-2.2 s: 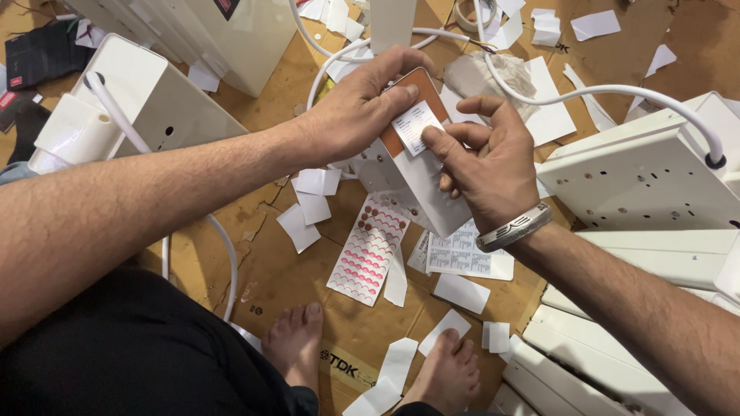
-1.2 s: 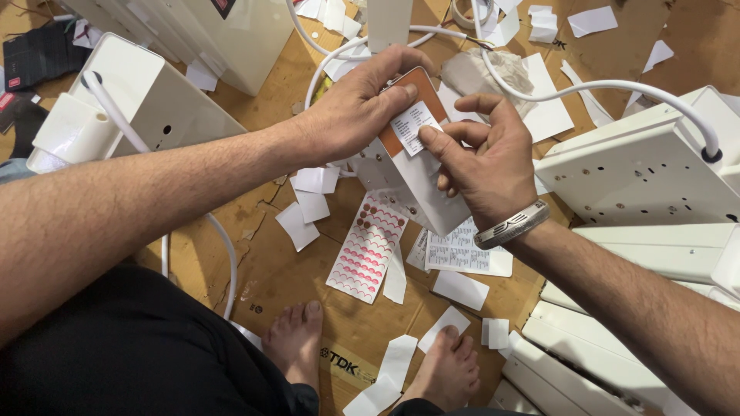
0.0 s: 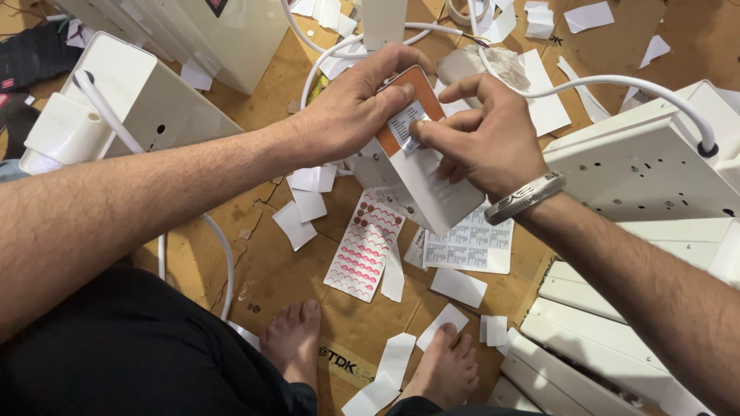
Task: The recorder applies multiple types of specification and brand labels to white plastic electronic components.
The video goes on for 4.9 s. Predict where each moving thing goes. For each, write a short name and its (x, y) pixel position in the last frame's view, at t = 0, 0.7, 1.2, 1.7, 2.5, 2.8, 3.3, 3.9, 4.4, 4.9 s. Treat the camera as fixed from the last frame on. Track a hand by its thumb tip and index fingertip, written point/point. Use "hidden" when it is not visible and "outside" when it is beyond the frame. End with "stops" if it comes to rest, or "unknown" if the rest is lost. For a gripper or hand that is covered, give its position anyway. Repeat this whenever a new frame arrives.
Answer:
white box unit with cable: (410, 173) (391, 160) (378, 142) (370, 141) (370, 143) (369, 141) (373, 137) (379, 144) (391, 153) (391, 155)
orange notched template card: (405, 99) (386, 95) (350, 4) (370, 24) (360, 24) (357, 25) (364, 25) (367, 30) (413, 40) (440, 39)
small printed specification label: (408, 124) (378, 116) stops
left hand: (407, 91)/(425, 69) (380, 110)/(368, 77) (339, 3)/(367, 19) (364, 24)/(382, 48) (353, 21)/(371, 47) (352, 21)/(369, 38) (354, 24)/(371, 40) (360, 29)/(385, 50) (403, 36)/(410, 57) (414, 53)/(413, 68)
right hand: (420, 126)/(445, 99) (388, 196)/(430, 127) (381, 191)/(423, 123) (359, 207)/(356, 113) (370, 209)/(380, 111) (373, 208)/(382, 114) (376, 183)/(389, 95) (381, 206)/(405, 117) (427, 53)/(430, 52) (463, 46)/(454, 49)

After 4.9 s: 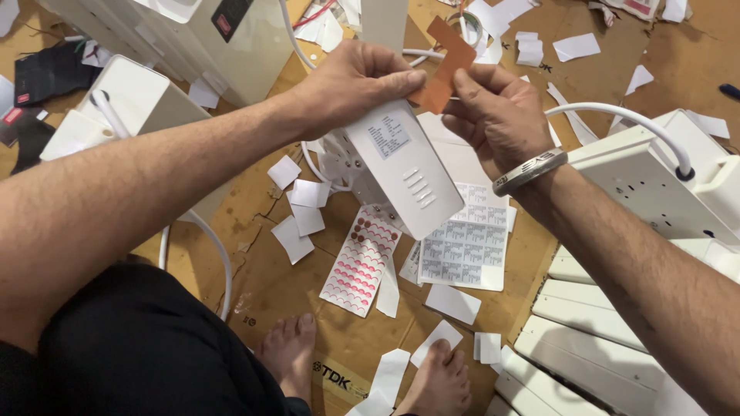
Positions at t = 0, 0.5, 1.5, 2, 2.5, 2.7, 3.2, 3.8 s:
white box unit with cable: (393, 169) (387, 154) (420, 113) (423, 109) (439, 122) (418, 118) (383, 70) (389, 144)
orange notched template card: (445, 67) (424, 279) stops
small printed specification label: (388, 136) (388, 136) (440, 55) (435, 45) hidden hidden hidden hidden
left hand: (419, 77)/(416, 90) (364, 8)/(399, 69) outside/(315, 1) (363, 153)/(351, 124) (421, 152)/(486, 1) (413, 143)/(434, 25) (338, 1)/outside (324, 193)/(332, 152)
right hand: (463, 72)/(454, 75) (440, 254)/(434, 215) (423, 164)/(446, 134) (423, 153)/(452, 125) (437, 145)/(470, 71) (435, 157)/(453, 67) (456, 122)/(434, 100) (421, 179)/(430, 94)

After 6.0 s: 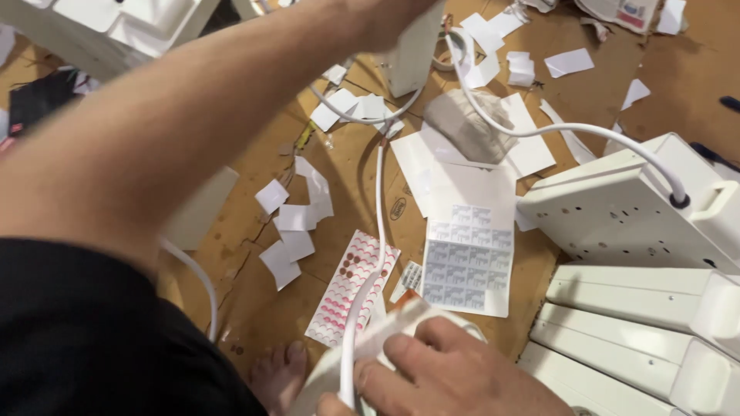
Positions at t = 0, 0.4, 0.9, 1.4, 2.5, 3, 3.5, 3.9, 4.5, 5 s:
white box unit with cable: (387, 364) (336, 376) (360, 343) (267, 350) (319, 208) (366, 165) (384, 96) (392, 63) (384, 31) outside
left hand: (391, 76)/(447, 64) (383, 262)/(409, 244) (332, 323)/(324, 310) (348, 54)/(343, 61) (343, 228)/(312, 128) (346, 215)/(345, 138) (362, 169)/(380, 94) (375, 160)/(383, 88) (384, 138)/(381, 56) (404, 85)/(412, 90)
right hand: (383, 411)/(355, 377) outside/(316, 390) (388, 400)/(357, 372) (378, 319)/(346, 289) (353, 234)/(331, 142) (397, 208)/(395, 131) (417, 177)/(442, 143) (407, 184)/(415, 72) (418, 145)/(388, 89) (652, 42)/outside

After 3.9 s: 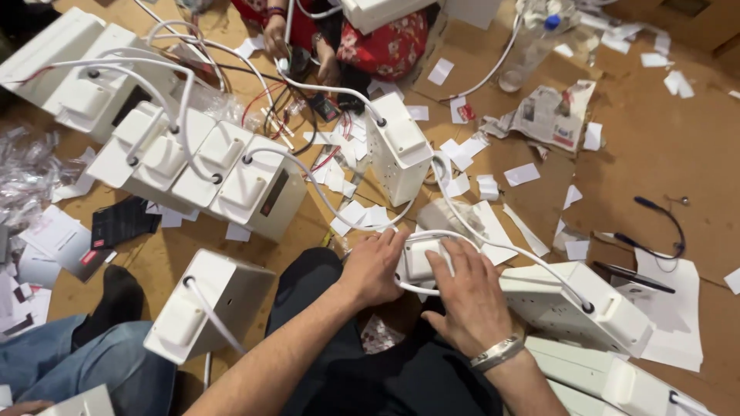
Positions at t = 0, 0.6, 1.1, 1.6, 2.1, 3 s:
white box unit with cable: (419, 263) (393, 267) (506, 250) (473, 64) (418, 76) (427, 76)
left hand: (401, 284)/(403, 237) (407, 273)/(398, 212) (419, 245)/(422, 242) (448, 125)/(447, 106) (416, 123)/(412, 106) (217, 319)/(188, 291)
right hand: (427, 312)/(427, 249) (427, 269)/(404, 230) (561, 219)/(516, 182) (480, 65)/(490, 33) (421, 79)/(434, 44) (374, 273)/(378, 247)

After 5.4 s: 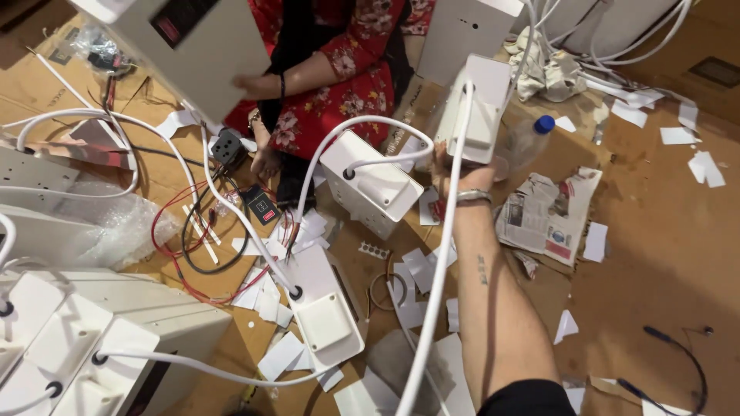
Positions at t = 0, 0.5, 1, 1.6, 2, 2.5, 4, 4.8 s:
white box unit with cable: (474, 112) (445, 113) (439, 193) (439, 193) hidden hidden hidden hidden
white box unit with cable: (324, 306) (324, 306) (324, 306) (324, 306) (324, 306) (300, 393) outside outside
right hand: (486, 144)/(447, 143) (485, 151)/(446, 160) outside outside (331, 408)/(377, 347) outside outside outside

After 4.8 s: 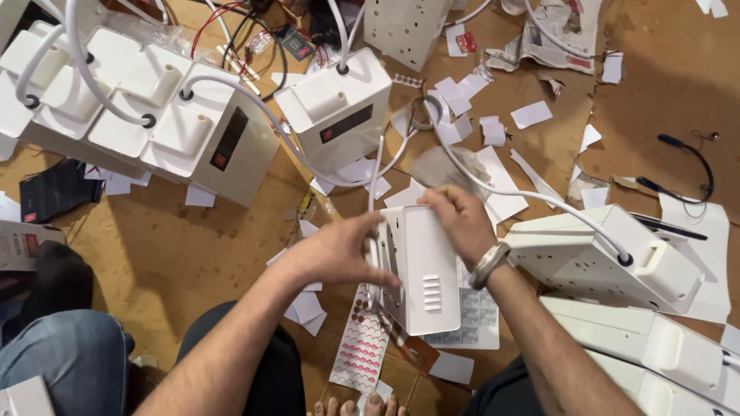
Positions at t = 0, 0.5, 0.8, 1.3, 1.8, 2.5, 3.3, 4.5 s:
white box unit with cable: (419, 269) (379, 275) (394, 267) (393, 258) (401, 242) (383, 246) (379, 305) (374, 394)
white box unit with black display and cable: (338, 111) (341, 106) (367, 91) (473, 161) (453, 163) stops
left hand: (389, 297)/(387, 229) (337, 123)/(317, 59) (361, 108)/(347, 56) (466, 166)/(483, 122) (388, 200)/(386, 204) (382, 193)/(387, 201) (364, 197)/(374, 209) (363, 253)/(373, 235)
right hand: (423, 200)/(423, 204) (360, 327)/(374, 268) (360, 323)/(364, 263) (353, 296)/(369, 230) (357, 281)/(397, 205) (365, 261)/(391, 201) (356, 287)/(396, 213) (438, 285)/(442, 286)

